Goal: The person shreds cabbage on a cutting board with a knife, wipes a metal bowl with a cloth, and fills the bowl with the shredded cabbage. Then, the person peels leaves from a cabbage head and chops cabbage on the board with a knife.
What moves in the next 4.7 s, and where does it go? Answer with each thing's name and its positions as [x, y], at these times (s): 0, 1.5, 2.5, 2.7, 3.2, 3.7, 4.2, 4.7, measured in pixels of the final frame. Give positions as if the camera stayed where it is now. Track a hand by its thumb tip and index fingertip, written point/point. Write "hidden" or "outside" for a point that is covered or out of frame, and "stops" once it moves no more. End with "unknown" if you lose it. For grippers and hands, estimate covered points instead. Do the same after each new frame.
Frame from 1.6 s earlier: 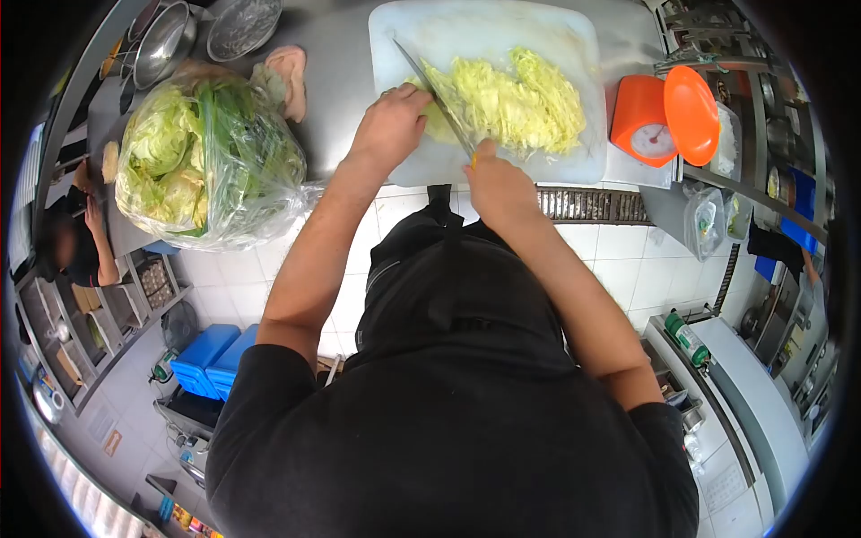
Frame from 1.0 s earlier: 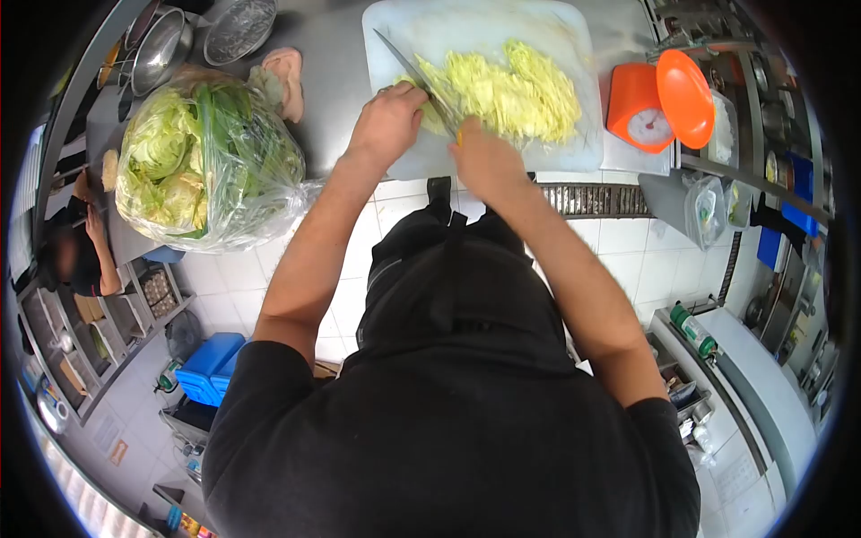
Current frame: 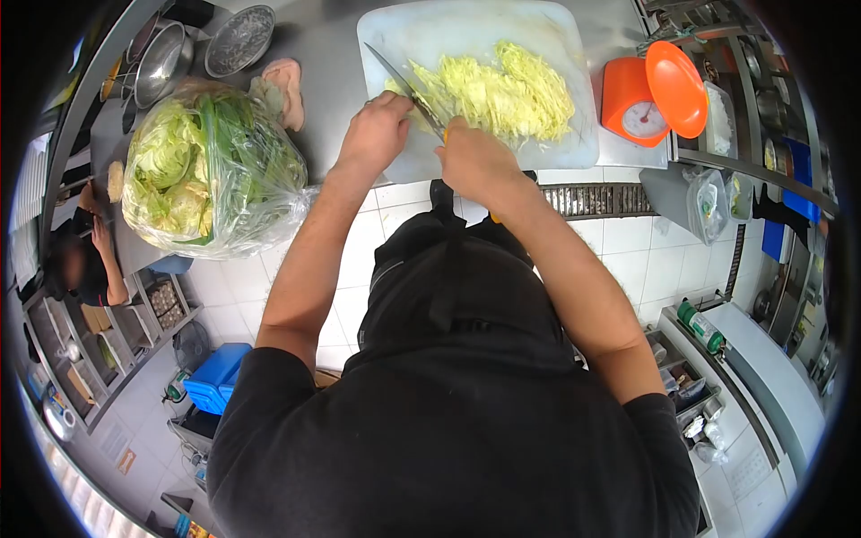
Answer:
knife with orange handle: [421, 108] [582, 89] [546, 71] [546, 71] [546, 71] [546, 71] hidden hidden
left hand: [406, 122]/[409, 108] [447, 84]/[441, 80] [719, 197]/[730, 185] [754, 200]/[762, 191] [776, 162]/[778, 158] [806, 143]/[808, 140] unknown
right hand: [440, 152]/[459, 142] [594, 140]/[610, 140] [743, 248]/[745, 225] [769, 247]/[771, 225] [793, 209]/[793, 197] unknown

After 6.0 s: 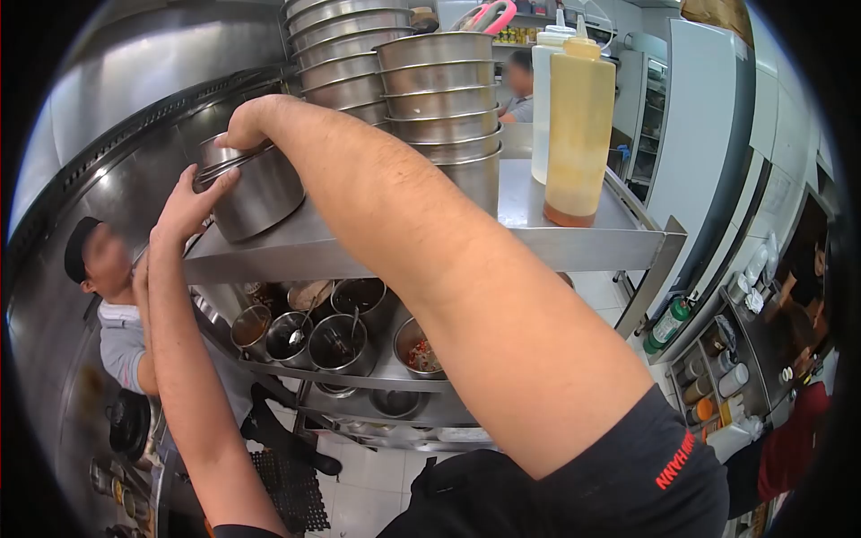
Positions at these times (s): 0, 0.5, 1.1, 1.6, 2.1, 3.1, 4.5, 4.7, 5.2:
deep steel bowl: [254, 196] [256, 197] [259, 197] [260, 193] [213, 183] hidden hidden hidden hidden
nested steel bowls: [239, 151] [241, 135] [242, 142] [236, 124] [223, 76] hidden hidden hidden hidden
left hand: [232, 172]/[194, 170] [225, 158]/[200, 180] [212, 174]/[213, 163] [226, 167]/[204, 178] [207, 181]/[171, 196] unknown
right hand: [215, 145]/[239, 140] [218, 127]/[245, 122] [215, 168]/[238, 144] [216, 127]/[244, 96] [211, 61]/[224, 30] unknown

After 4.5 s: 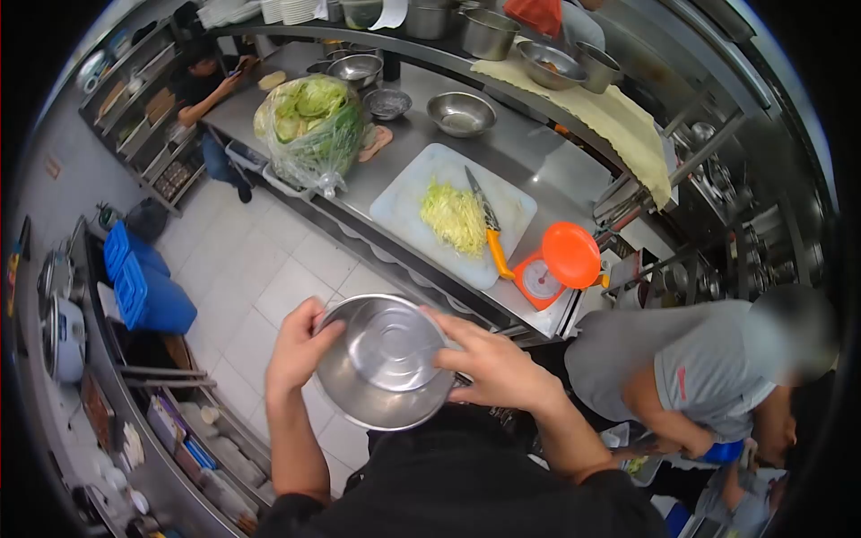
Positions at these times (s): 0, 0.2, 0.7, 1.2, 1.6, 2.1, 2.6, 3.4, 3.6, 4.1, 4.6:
deep steel bowl: [385, 362] [324, 347] [297, 248] [305, 204] [298, 179] [297, 166] [313, 163] [313, 158] [318, 153] [310, 164] [321, 149]
pale yellow cloth: [603, 118] [603, 118] [603, 118] [603, 118] [603, 118] [603, 118] [603, 118] [603, 118] [603, 118] [603, 118] [551, 84]
steel pot of pale vegetable pieces: [488, 34] [488, 34] [488, 34] [500, 21] [461, 3] outside outside outside outside outside hidden
small steel pot: [599, 67] [599, 67] [599, 67] [599, 67] [599, 67] [595, 66] [559, 26] [491, 33] stops
shallow steel bowl of fried food: [550, 65] [550, 65] [550, 65] [550, 65] [550, 65] [550, 65] [550, 65] [566, 79] [560, 29] [499, 8] [499, 8]
left hand: [345, 327]/[324, 328] [286, 330]/[264, 338] [258, 247]/[240, 257] [267, 200]/[252, 205] [263, 176]/[249, 179] [269, 156]/[256, 159] [283, 150]/[267, 154] [283, 146]/[267, 150] [289, 139]/[272, 142] [280, 146]/[271, 154] [290, 130]/[284, 138]
right hand: [456, 392]/[439, 361] [437, 313]/[413, 271] [564, 18]/[566, 22] [515, 17]/[524, 24] [479, 1]/[481, 9] [598, 46]/[612, 56] [581, 27]/[581, 34] [572, 67]/[579, 79] [571, 28]/[577, 41] [562, 28]/[582, 49] [519, 62]/[543, 58]

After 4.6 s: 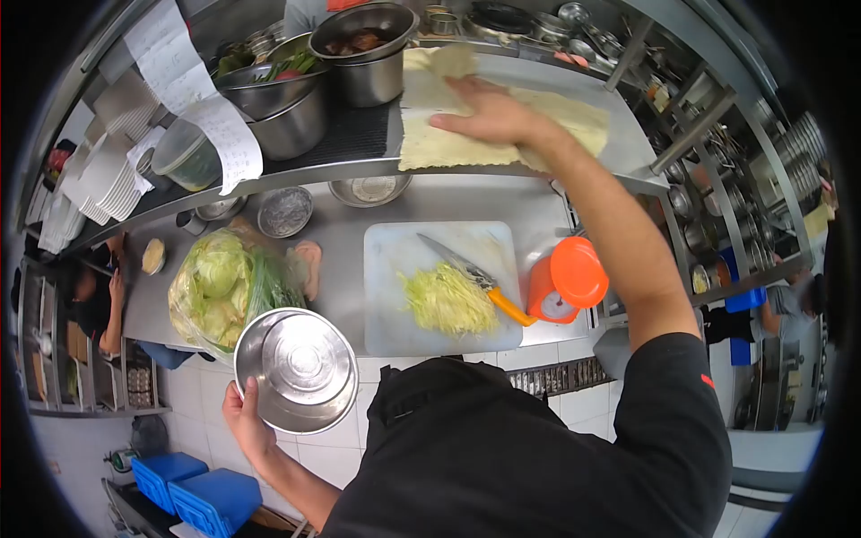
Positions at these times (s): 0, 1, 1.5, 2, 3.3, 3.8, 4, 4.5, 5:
deep steel bowl: [296, 370] [316, 315] [317, 324] [319, 330] [310, 312] [299, 316] [288, 316] [262, 319] [281, 339]
pale yellow cloth: [498, 121] [328, 333] [312, 305] [316, 305] [291, 330] [275, 297] [255, 327] [255, 266] [298, 308]
left hand: [249, 378]/[252, 391] [283, 347]/[275, 363] [274, 346]/[269, 360] [276, 352]/[271, 371] [282, 352]/[282, 365] [278, 362]/[280, 382] [265, 366]/[266, 387] [249, 367]/[255, 385] [245, 369]/[244, 387]
right hand: [444, 112]/[460, 80] [289, 340]/[291, 338] [313, 350]/[306, 337] [333, 311]/[338, 295] [299, 349]/[284, 335] [292, 318]/[278, 278] [280, 359]/[253, 328] [276, 299]/[276, 295] [322, 346]/[318, 339]

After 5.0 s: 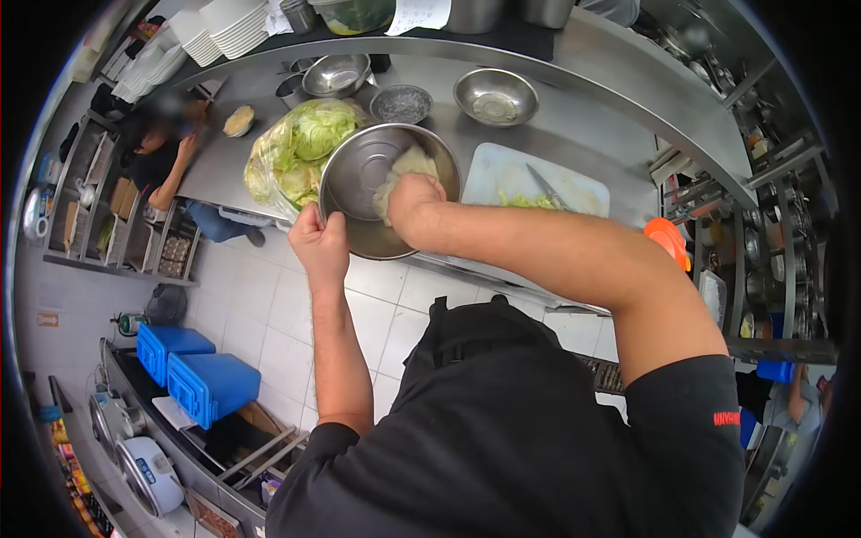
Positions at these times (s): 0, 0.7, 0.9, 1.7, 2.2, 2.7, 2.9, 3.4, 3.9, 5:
knife with orange handle: [550, 192] [550, 192] [550, 192] [550, 192] [550, 192] [550, 192] [550, 192] [598, 209] [608, 198] [598, 280]
shredded cabbage: [527, 204] [527, 204] [527, 204] [527, 204] [527, 204] [527, 204] [527, 204] [527, 204] [527, 204] [553, 228]
deep steel bowl: [389, 191] [497, 185] [483, 149] [654, 334] [646, 261] [534, 231] [524, 204] [584, 136] stops
pale yellow cloth: [405, 179] [491, 146] [515, 158] [648, 242] [631, 273] [714, 122] [706, 117] [726, 154] hidden hidden
left hand: [333, 212]/[324, 230] [425, 199]/[427, 199] [437, 183]/[433, 165] [608, 308]/[613, 280] [589, 265]/[594, 238] [471, 250]/[463, 232] [470, 211]/[467, 201] [559, 121]/[554, 118] [565, 127]/[554, 135] [578, 243]/[564, 217]
right hand: [419, 221]/[416, 215] [450, 154]/[457, 142] [594, 196]/[617, 194] [707, 248]/[668, 236] [685, 256]/[665, 240] [757, 127]/[756, 114] [734, 136]/[745, 124] [594, 267]/[600, 248] [602, 263]/[610, 251] [586, 315]/[591, 316]

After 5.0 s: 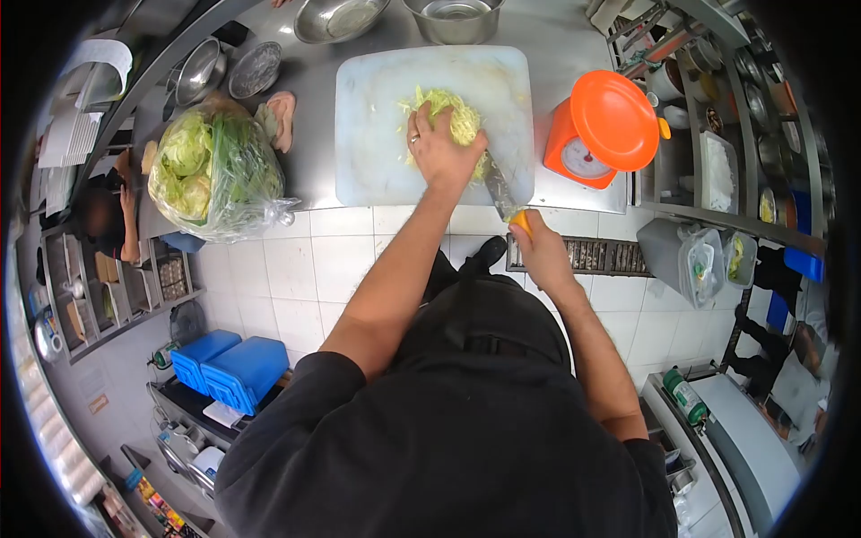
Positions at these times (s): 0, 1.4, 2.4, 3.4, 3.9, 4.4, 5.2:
knife with orange handle: [495, 186] [493, 18] [498, 123] [476, 148] [504, 134] [454, 131] [464, 154]
shredded cabbage: [444, 125] outside [466, 9] [455, 5] stops
left hand: [481, 134]/[451, 109] outside outside [450, 61]/[450, 59] [387, 48]/[387, 43] [366, 68]/[363, 63] [483, 152]/[444, 98]
right hand: [513, 226]/[525, 223] [480, 8]/[483, 26] [512, 178]/[521, 157] [500, 207]/[506, 180] [523, 197]/[532, 170] [493, 182]/[488, 151] [500, 201]/[508, 186]

